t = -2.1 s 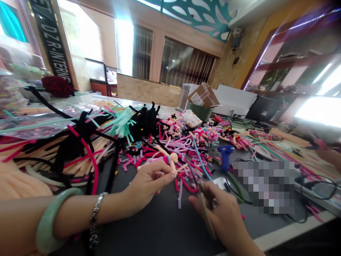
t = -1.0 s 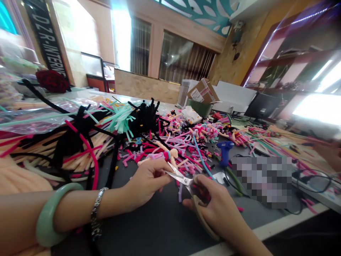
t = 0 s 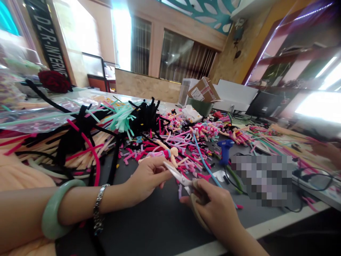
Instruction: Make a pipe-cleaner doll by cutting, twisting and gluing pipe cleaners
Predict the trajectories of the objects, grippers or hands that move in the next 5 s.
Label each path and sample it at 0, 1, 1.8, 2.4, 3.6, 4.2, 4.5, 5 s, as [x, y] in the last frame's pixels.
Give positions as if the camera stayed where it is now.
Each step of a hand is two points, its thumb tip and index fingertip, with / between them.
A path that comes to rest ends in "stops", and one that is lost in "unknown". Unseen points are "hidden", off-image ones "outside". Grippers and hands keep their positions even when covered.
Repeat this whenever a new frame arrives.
scissors with beige handles: [190, 186] [189, 182] [189, 182] [199, 181] [190, 181] [191, 181] [192, 181] [196, 182]
small peach pipe-cleaner piece: [170, 170] [174, 173] [172, 172] [178, 172] [173, 171] [171, 170] [172, 169] [174, 170]
right hand: [183, 198]/[197, 197] [184, 204]/[193, 185] [183, 201]/[195, 190] [187, 191]/[201, 190] [183, 201]/[194, 186] [186, 193]/[197, 189] [189, 192]/[199, 190] [190, 190]/[208, 198]

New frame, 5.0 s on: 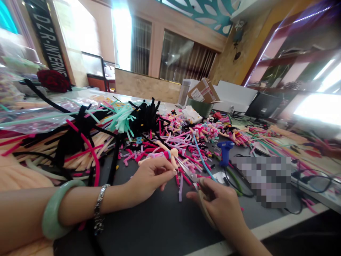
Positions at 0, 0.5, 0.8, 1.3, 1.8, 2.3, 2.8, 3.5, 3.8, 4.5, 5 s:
scissors with beige handles: [197, 184] [195, 181] [191, 182] [190, 183] [191, 184] [192, 184] [191, 183] stops
small peach pipe-cleaner piece: [175, 171] [176, 170] [175, 171] [174, 174] [174, 176] [174, 174] [175, 174] [173, 178] [174, 178] [173, 175] [173, 175]
left hand: [177, 172]/[173, 178] [176, 171]/[175, 175] [176, 174]/[178, 176] [176, 176]/[180, 179] [173, 180]/[179, 182] [176, 176]/[178, 179] [177, 175]/[175, 175] [174, 182]/[174, 180] [175, 182]/[174, 180] [175, 179]/[173, 179] [174, 179]/[173, 177]
right hand: [190, 192]/[209, 200] [186, 198]/[199, 187] [185, 201]/[196, 187] [185, 202]/[196, 188] [187, 196]/[199, 194] [194, 195]/[200, 194] [195, 193]/[200, 190] [189, 197]/[196, 191] stops

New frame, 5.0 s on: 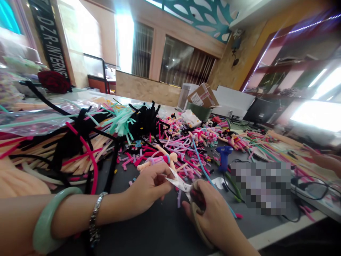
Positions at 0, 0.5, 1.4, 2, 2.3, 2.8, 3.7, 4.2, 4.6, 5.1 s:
scissors with beige handles: [188, 190] [188, 191] [188, 190] [188, 190] [188, 190] [188, 190] [188, 190] [188, 190] [189, 190] [200, 190]
right hand: [187, 202]/[195, 199] [188, 202]/[196, 200] [190, 202]/[196, 199] [191, 202]/[196, 198] [191, 202]/[197, 199] [190, 202]/[196, 199] [190, 203]/[197, 200] [190, 201]/[198, 201] [193, 200]/[198, 197] [191, 198]/[201, 192]

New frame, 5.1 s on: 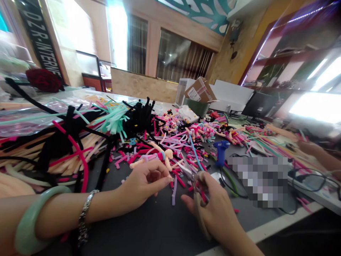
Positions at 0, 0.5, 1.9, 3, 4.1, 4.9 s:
scissors with beige handles: [195, 186] [183, 186] [185, 184] stops
small peach pipe-cleaner piece: [172, 179] [166, 180] [164, 168] [162, 165] [163, 165] [164, 170]
left hand: [171, 177]/[166, 180] [165, 183]/[167, 180] [164, 171]/[163, 171] [162, 165]/[159, 166] [164, 164]/[160, 168] [166, 172]/[163, 174]
right hand: [186, 194]/[196, 188] [185, 200]/[192, 192] [186, 196]/[193, 195] [183, 200]/[201, 204] [188, 195]/[200, 199] [184, 200]/[194, 193]

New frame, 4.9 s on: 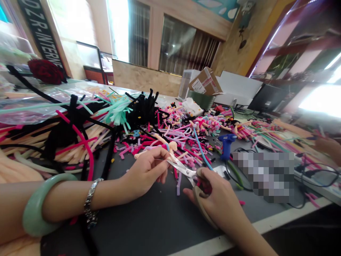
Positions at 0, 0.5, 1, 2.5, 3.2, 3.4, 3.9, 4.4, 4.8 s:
small peach pipe-cleaner piece: [169, 161] [170, 164] [170, 169] [173, 169] [175, 164] [174, 166] [173, 167] [172, 166] [174, 164]
left hand: [171, 163]/[168, 164] [173, 167]/[170, 171] [174, 173]/[174, 174] [175, 174]/[173, 173] [176, 169]/[171, 170] [176, 169]/[172, 169] [176, 170]/[172, 169] [177, 170]/[174, 170] [176, 168]/[175, 170]
right hand: [188, 190]/[199, 185] [187, 192]/[201, 190] [187, 194]/[200, 190] [181, 197]/[196, 184] [185, 192]/[197, 182] [182, 196]/[196, 179] [182, 197]/[195, 182] [185, 191]/[198, 186] [184, 191]/[198, 188]

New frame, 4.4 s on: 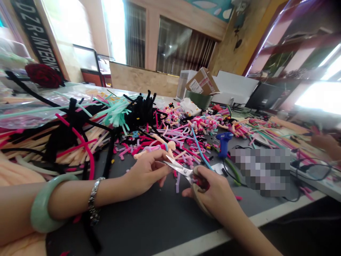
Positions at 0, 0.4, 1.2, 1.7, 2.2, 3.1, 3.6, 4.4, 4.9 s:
scissors with beige handles: [189, 174] [190, 174] [191, 172] [196, 170] [193, 170] [193, 170] [193, 170] [190, 172] [190, 172]
small peach pipe-cleaner piece: [170, 165] [172, 163] [175, 181] [175, 181] [174, 173] [173, 159] [171, 158] [170, 159] [170, 161]
left hand: [175, 168]/[172, 168] [174, 166]/[173, 168] [173, 165]/[172, 166] [168, 170]/[173, 170] [174, 181]/[180, 183] [173, 162]/[173, 160] [174, 160]/[171, 154] [175, 162]/[173, 160] [176, 165]/[174, 164]
right hand: [183, 188]/[196, 183] [183, 189]/[197, 185] [185, 187]/[196, 178] [187, 182]/[199, 177] [186, 184]/[197, 178] [186, 183]/[197, 178] [187, 183]/[197, 179] [183, 188]/[194, 178] [184, 189]/[197, 184]

